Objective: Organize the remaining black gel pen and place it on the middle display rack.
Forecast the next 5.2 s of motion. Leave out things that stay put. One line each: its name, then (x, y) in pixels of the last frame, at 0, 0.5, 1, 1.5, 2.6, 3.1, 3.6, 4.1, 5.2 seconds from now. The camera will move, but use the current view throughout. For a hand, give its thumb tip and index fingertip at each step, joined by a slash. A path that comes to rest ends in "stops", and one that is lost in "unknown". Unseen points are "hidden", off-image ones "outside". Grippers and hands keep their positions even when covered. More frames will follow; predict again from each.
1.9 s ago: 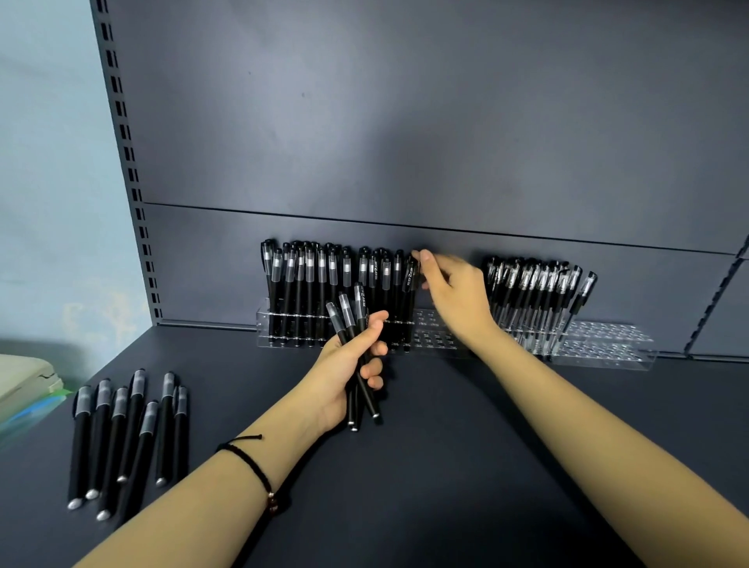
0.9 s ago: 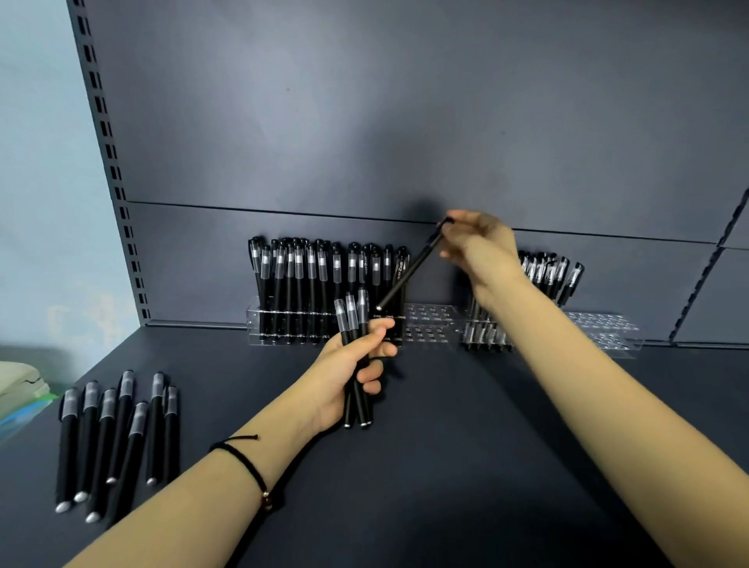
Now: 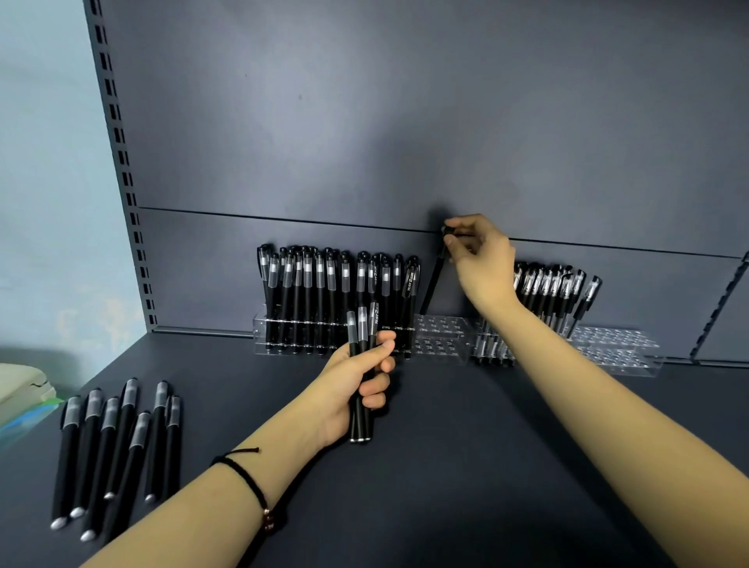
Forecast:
black gel pen: (435, 271) (418, 302) hidden hidden hidden hidden hidden hidden hidden
black gel pen: hidden hidden (381, 355) (446, 277) hidden hidden hidden hidden hidden
black gel pen: hidden hidden hidden hidden (383, 348) (445, 275) (437, 290) (429, 305) hidden
black gel pen: hidden hidden hidden hidden hidden (368, 369) (379, 358) (456, 268) (433, 307)
black gel pen: hidden hidden hidden hidden hidden (357, 380) (362, 379) (363, 382) (375, 379)
left hand: (394, 343)/(399, 336) (397, 341)/(397, 339) (384, 327)/(399, 332) (380, 333)/(386, 339) (384, 322)/(397, 330) (383, 330)/(397, 331) (387, 333)/(380, 345) (386, 336)/(395, 342) (395, 336)/(407, 345)
right hand: (450, 238)/(447, 224) (429, 264)/(421, 253) (389, 307)/(387, 296) (462, 241)/(469, 231) (392, 297)/(391, 274) (451, 238)/(461, 223) (415, 269)/(414, 271) (486, 231)/(488, 218) (428, 273)/(424, 286)

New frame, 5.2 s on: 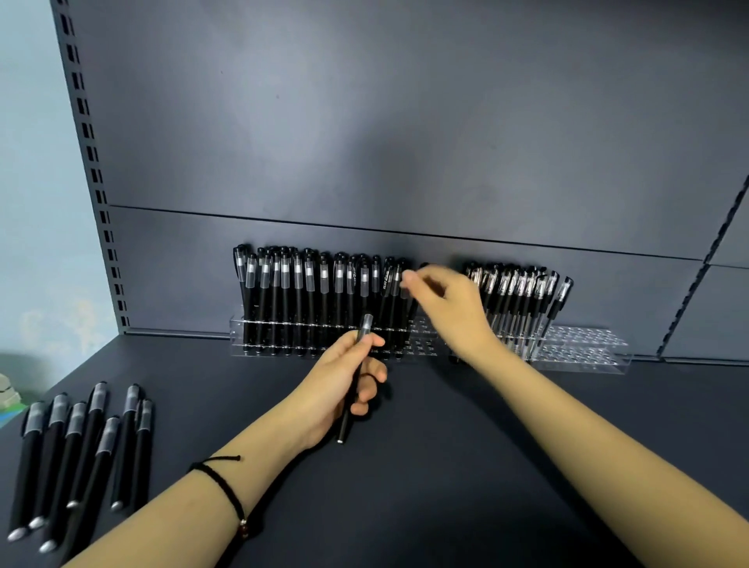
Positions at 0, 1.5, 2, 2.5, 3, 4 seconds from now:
black gel pen: (353, 379) (415, 309) stops
large bunch of black gel pens: (81, 465) (81, 465) (81, 465) (50, 469) (197, 403) (168, 386)
left hand: (372, 336)/(385, 346) (398, 400)/(379, 375) (187, 411)/(183, 387) outside/(63, 404) (157, 394)/(173, 373) (157, 326)/(205, 354)
right hand: (405, 274)/(402, 287) (423, 282)/(420, 263) (240, 412)/(247, 388) (15, 486)/(148, 419) (169, 424)/(240, 382) (167, 357)/(158, 380)

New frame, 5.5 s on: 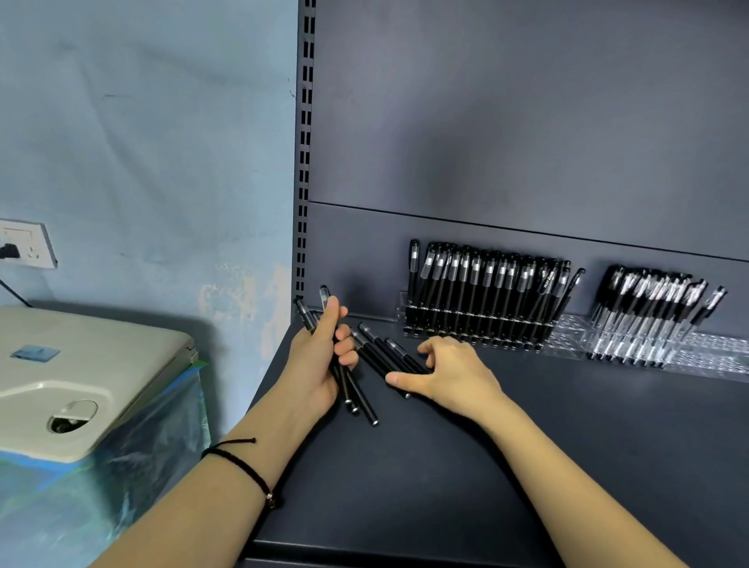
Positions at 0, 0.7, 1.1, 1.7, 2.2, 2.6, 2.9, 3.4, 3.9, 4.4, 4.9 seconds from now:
large bunch of black gel pens: (338, 361) (333, 362) (339, 363) (346, 352) (320, 353) (323, 354) (334, 353) (355, 357) (365, 351) (394, 376) (398, 356)
left hand: (337, 295)/(350, 311) (333, 305)/(337, 321) (341, 311)/(342, 324) (337, 298)/(370, 306) (312, 287)/(323, 306) (325, 290)/(328, 311) (340, 297)/(346, 303) (362, 304)/(370, 322) (407, 312)/(392, 316) (439, 353)/(435, 355) (450, 351)/(436, 338)
right hand: (387, 373)/(416, 348) (395, 371)/(394, 374) (423, 349)/(433, 370) (378, 349)/(375, 364) (391, 368)/(408, 356) (395, 371)/(386, 336) (400, 377)/(390, 368) (369, 360)/(359, 338) (414, 264)/(395, 249) (368, 301)/(361, 304) (374, 310)/(368, 306)

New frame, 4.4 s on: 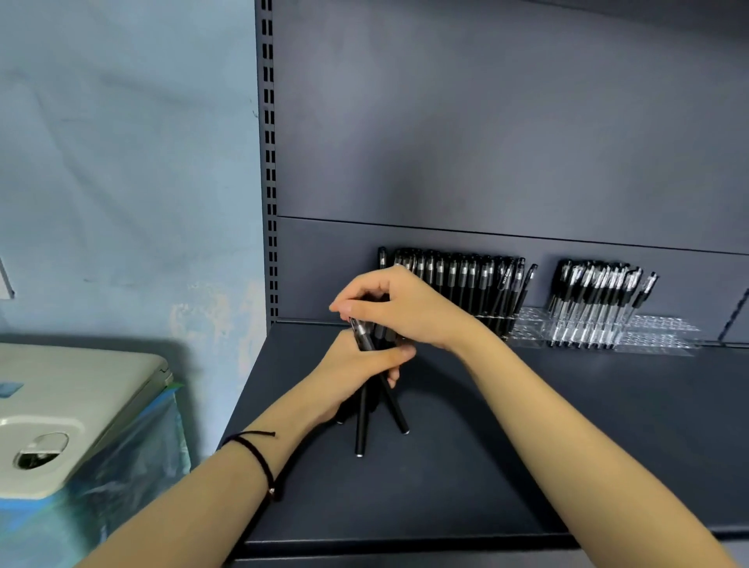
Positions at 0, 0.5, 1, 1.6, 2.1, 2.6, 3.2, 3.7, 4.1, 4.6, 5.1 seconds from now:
large bunch of black gel pens: (369, 375) (371, 356) (397, 361) (520, 337) (508, 345) stops
black gel pen: hidden hidden hidden hidden (519, 337) (534, 308) (548, 273) (526, 298) hidden hidden hidden
black gel pen: hidden hidden hidden hidden hidden hidden hidden hidden (521, 328) (549, 263) (525, 294)
left hand: (410, 350)/(406, 352) (419, 347)/(406, 337) (434, 349)/(418, 357) (539, 315)/(542, 318) (529, 327)/(520, 328) (525, 323)/(525, 322) (528, 315)/(516, 315) (528, 315)/(514, 319) (536, 316)/(531, 320) (525, 314)/(523, 318) (523, 311)/(523, 315)
right hand: (340, 306)/(334, 310) (346, 314)/(340, 311) (381, 288)/(372, 311) (541, 288)/(537, 278) (546, 276)/(525, 303) (540, 291)/(533, 288) (553, 264)/(558, 231) (531, 289)/(525, 257) (529, 292)/(530, 278) (567, 238)/(574, 223) (544, 268)/(536, 252)

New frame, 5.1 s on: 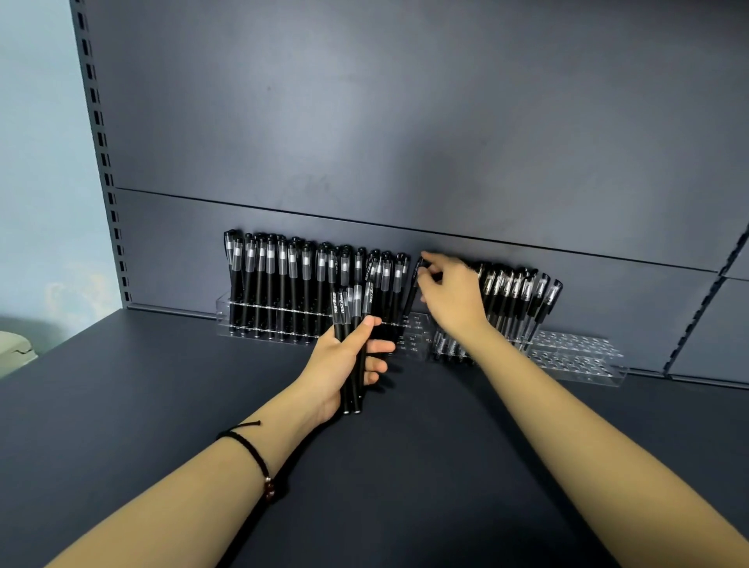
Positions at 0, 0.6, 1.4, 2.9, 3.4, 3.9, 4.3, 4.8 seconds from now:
black gel pen: hidden (374, 340) (433, 276) hidden hidden hidden hidden hidden
black gel pen: hidden hidden hidden (429, 274) (413, 299) hidden hidden hidden
black gel pen: hidden hidden hidden hidden hidden hidden (369, 336) (435, 268)
left hand: (373, 315)/(382, 321) (383, 321)/(383, 321) (365, 314)/(349, 318) (361, 311)/(371, 321) (355, 304)/(363, 321) (355, 311)/(356, 321) (369, 321)/(371, 330) (380, 320)/(389, 325)
right hand: (425, 268)/(424, 249) (383, 290)/(384, 277) (448, 241)/(456, 238) (443, 245)/(450, 230) (419, 266)/(408, 245) (379, 275)/(364, 242) (372, 296)/(378, 284) (452, 236)/(461, 222)

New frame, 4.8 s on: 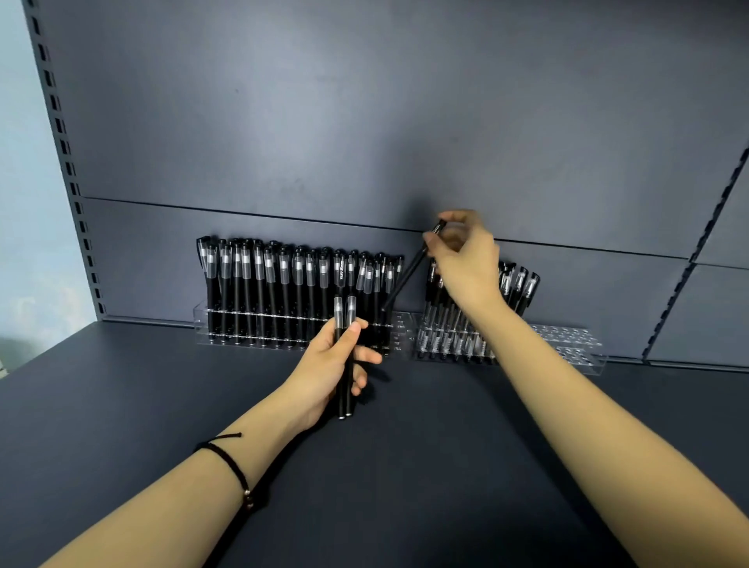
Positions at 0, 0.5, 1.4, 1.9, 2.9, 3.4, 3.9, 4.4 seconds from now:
black gel pen: (413, 266) (406, 291) hidden hidden hidden hidden hidden hidden
black gel pen: (350, 356) (347, 354) (370, 312) (419, 276) hidden hidden hidden hidden
black gel pen: (341, 357) (338, 356) (335, 349) (337, 354) (405, 294) (410, 285) (405, 306) (405, 306)
left hand: (360, 321)/(369, 326) (361, 321)/(374, 321) (355, 320)/(348, 337) (342, 329)/(350, 336) (371, 376)/(358, 350) (370, 376)/(359, 344) (371, 377)/(359, 347) (371, 377)/(363, 350)
right hand: (428, 233)/(436, 219) (414, 259)/(410, 244) (388, 278)/(398, 257) (431, 245)/(438, 230) (427, 261)/(429, 241) (424, 252)/(421, 234) (444, 272)/(438, 251) (478, 337)/(519, 296)

